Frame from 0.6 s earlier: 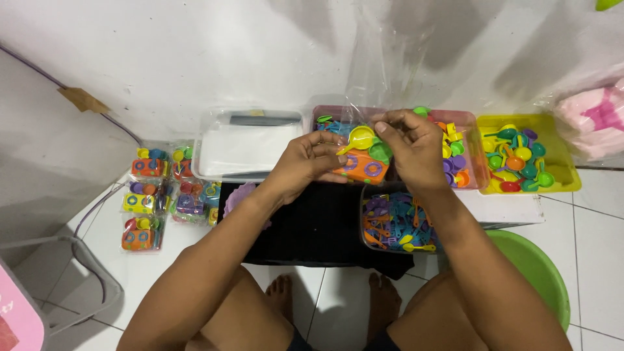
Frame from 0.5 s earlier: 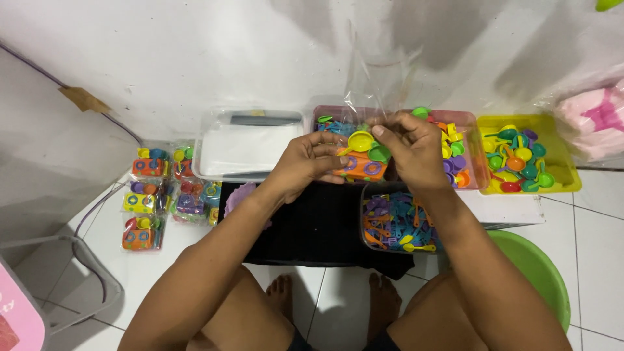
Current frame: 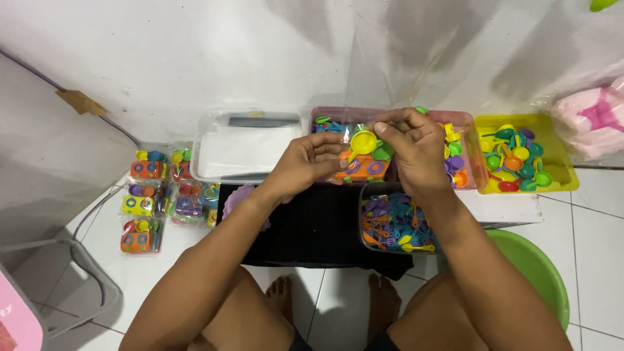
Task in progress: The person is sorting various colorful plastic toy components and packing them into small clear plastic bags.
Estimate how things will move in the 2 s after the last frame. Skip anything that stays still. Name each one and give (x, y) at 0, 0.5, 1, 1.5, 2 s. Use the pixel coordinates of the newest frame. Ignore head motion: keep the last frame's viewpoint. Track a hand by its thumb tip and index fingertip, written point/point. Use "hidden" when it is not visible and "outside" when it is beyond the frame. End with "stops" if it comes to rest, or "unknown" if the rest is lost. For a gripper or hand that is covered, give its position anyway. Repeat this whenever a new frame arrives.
clear plastic bag with orange toy stove and pans: (363, 156) (357, 160) (346, 152) stops
left hand: (346, 164)/(346, 142) (349, 156)/(351, 140) (331, 135)/(334, 126) (332, 134)/(338, 128) (333, 134)/(339, 129)
right hand: (375, 125)/(377, 116) (367, 130)/(375, 123) (359, 137)/(367, 122) (365, 128)/(373, 130) (377, 122)/(378, 119)

